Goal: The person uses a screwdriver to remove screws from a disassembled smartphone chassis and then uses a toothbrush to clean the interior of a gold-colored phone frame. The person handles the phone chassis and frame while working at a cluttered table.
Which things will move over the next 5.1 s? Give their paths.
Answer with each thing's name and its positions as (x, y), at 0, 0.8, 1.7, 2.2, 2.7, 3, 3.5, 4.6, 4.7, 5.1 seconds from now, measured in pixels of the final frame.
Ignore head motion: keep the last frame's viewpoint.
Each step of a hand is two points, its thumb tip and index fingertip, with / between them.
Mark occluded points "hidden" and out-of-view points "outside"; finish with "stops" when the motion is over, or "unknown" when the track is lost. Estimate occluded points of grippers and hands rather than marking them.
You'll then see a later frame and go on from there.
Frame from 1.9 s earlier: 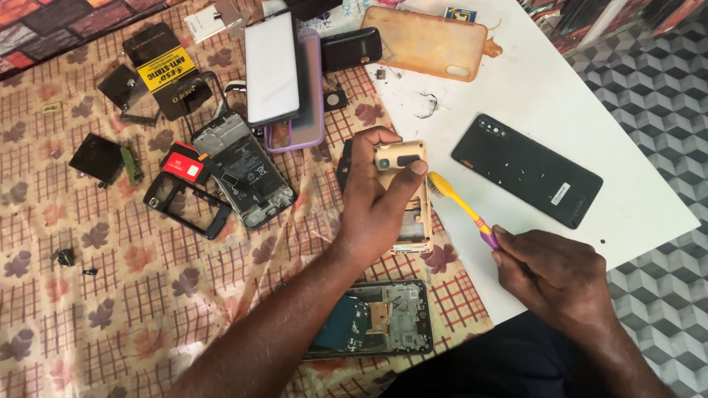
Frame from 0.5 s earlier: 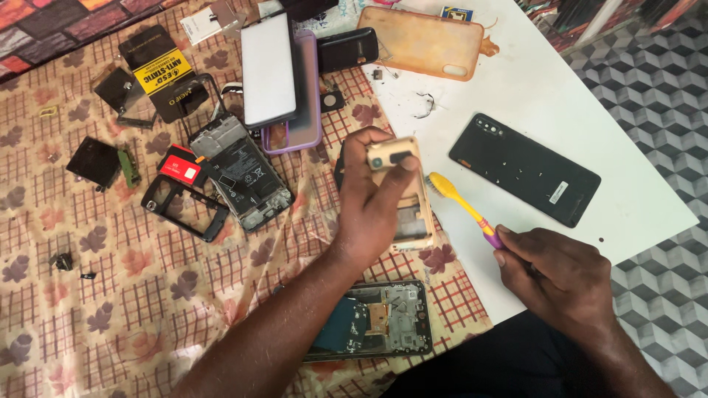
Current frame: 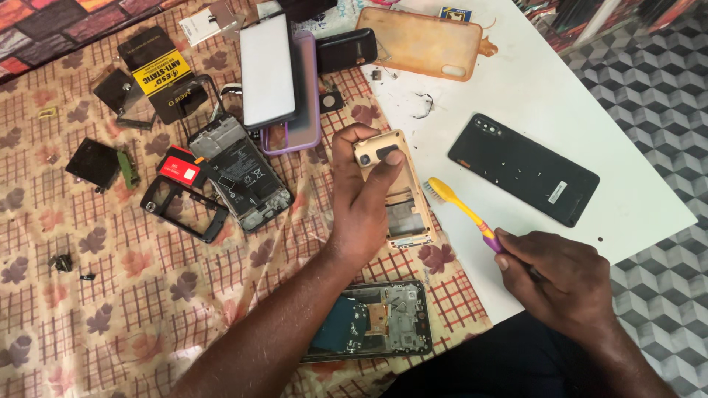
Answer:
gold phone frame: (397, 191) (400, 192) (399, 190) (391, 188) (396, 188) (394, 187) (415, 201) (403, 201) (406, 201) (410, 202)
yellow and purple toothbrush: (485, 228) (482, 229) (481, 231) (479, 234) (478, 230) (478, 231) (488, 223) (471, 247) (479, 246) (469, 238)
left hand: (395, 156)/(378, 137) (398, 157)/(380, 137) (396, 154)/(378, 136) (383, 150)/(362, 139) (383, 153)/(360, 139) (384, 151)/(362, 137) (425, 168)/(403, 146) (351, 142)/(381, 151) (353, 144)/(383, 148) (360, 147)/(389, 149)
right hand: (498, 256)/(501, 235) (495, 256)/(496, 235) (494, 258)/(496, 237) (493, 260)/(494, 238) (490, 258)/(491, 235) (492, 260)/(491, 235) (497, 252)/(501, 233) (484, 267)/(493, 246) (488, 266)/(494, 245) (480, 259)/(485, 236)

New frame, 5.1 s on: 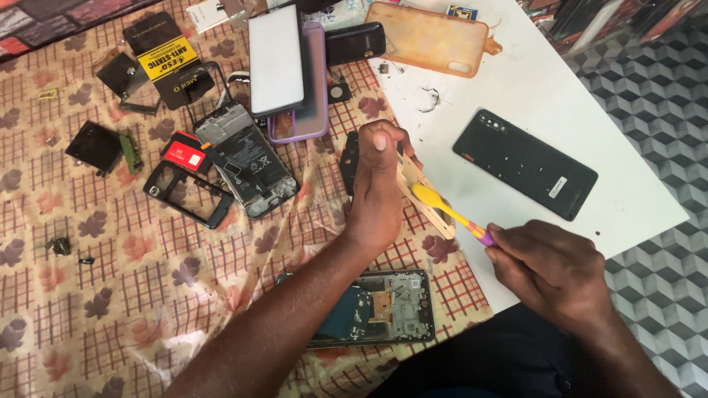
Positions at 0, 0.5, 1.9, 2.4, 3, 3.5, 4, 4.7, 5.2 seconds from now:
gold phone frame: (421, 193) (424, 194) (429, 187) (435, 198) (453, 194) (458, 199) (461, 210) (438, 218) (423, 228)
yellow and purple toothbrush: (477, 231) (482, 235) (518, 267) (524, 254) (498, 262) (510, 260) (561, 216) (505, 216) (498, 220)
left hand: (376, 136)/(401, 141) (383, 137)/(405, 144) (347, 129)/(389, 144) (356, 126)/(408, 149) (362, 127)/(414, 154) (371, 127)/(419, 155) (435, 163)/(434, 150) (420, 149)/(409, 151) (404, 156)/(391, 153)
right hand: (487, 252)/(493, 229) (493, 258)/(499, 234) (531, 292)/(535, 263) (533, 267)/(535, 250) (513, 270)/(517, 258) (522, 271)/(528, 256) (559, 247)/(565, 237) (508, 244)/(516, 230) (499, 249)/(500, 230)

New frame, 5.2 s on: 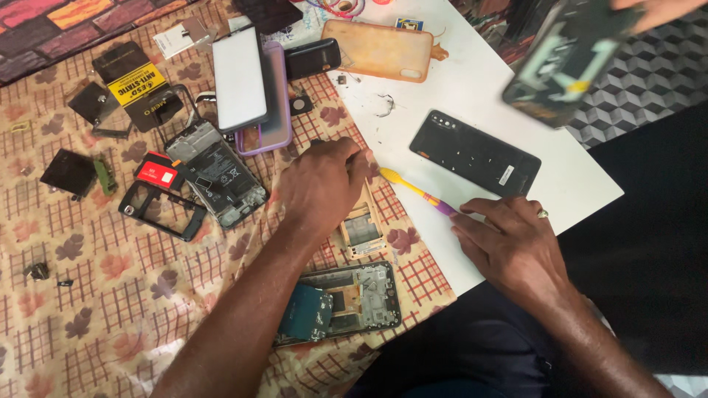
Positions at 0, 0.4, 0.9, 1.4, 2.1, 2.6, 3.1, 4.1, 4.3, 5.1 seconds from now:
gold phone frame: (360, 212) (358, 231) (358, 231) (358, 231) (358, 231) (358, 231) (350, 213) (250, 183) stops
yellow and purple toothbrush: (441, 206) (446, 213) (428, 213) (428, 213) (425, 215) (453, 222) (453, 222) (453, 222) (427, 209) (463, 192)
black smartphone with exposed back and white battery: (569, 57) (569, 57) (408, 167) (397, 172) (371, 156) (361, 129) (335, 102) (357, 136) (359, 151) (351, 154)
left hand: (364, 157)/(352, 154) (377, 153)/(357, 144) (397, 171)/(375, 129) (385, 167)/(374, 141) (355, 146)/(359, 131) (336, 123)/(340, 112) (306, 107)/(304, 89) (338, 145)/(333, 120) (338, 150)/(339, 132) (340, 152)/(345, 124)
right hand: (458, 237)/(457, 218) (466, 241)/(468, 225) (446, 224)/(449, 197) (433, 226)/(429, 194) (440, 231)/(438, 214) (400, 270)/(395, 251) (372, 258)/(353, 242) (389, 251)/(372, 232) (437, 251)/(440, 219) (479, 206)/(472, 187)

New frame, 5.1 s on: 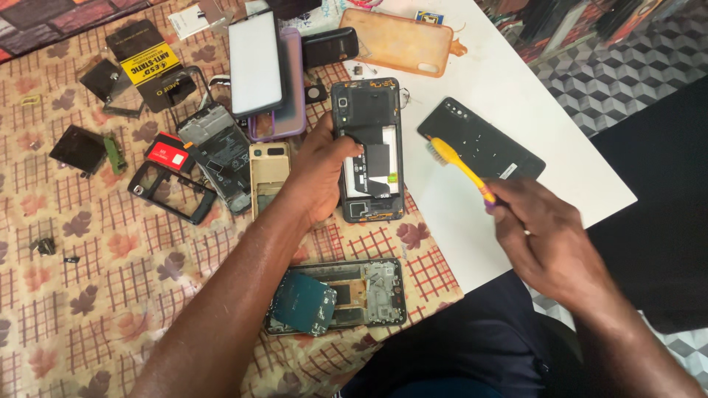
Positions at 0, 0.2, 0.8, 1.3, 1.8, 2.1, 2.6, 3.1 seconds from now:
gold phone frame: (269, 177) (269, 177) (253, 174) (223, 145) (235, 146) stops
yellow and purple toothbrush: (487, 195) (419, 126) (214, 135) (168, 103) (485, 153) (476, 171) (461, 150) (456, 154)
black smartphone with exposed back and white battery: (368, 150) (378, 156) (382, 167) (381, 167) (377, 163) (370, 168) (373, 176) (373, 176)
left hand: (358, 147)/(364, 119) (368, 149)/(366, 108) (373, 145)/(373, 122) (371, 139)/(372, 121) (362, 159)/(364, 108) (374, 147)/(359, 110) (373, 141)/(366, 119) (370, 139)/(363, 120)
right hand: (499, 211)/(492, 191) (391, 159)/(406, 133) (262, 145)/(243, 134) (202, 102)/(194, 96) (479, 172)/(486, 135) (484, 196)/(476, 174) (454, 172)/(458, 144) (451, 182)/(453, 150)

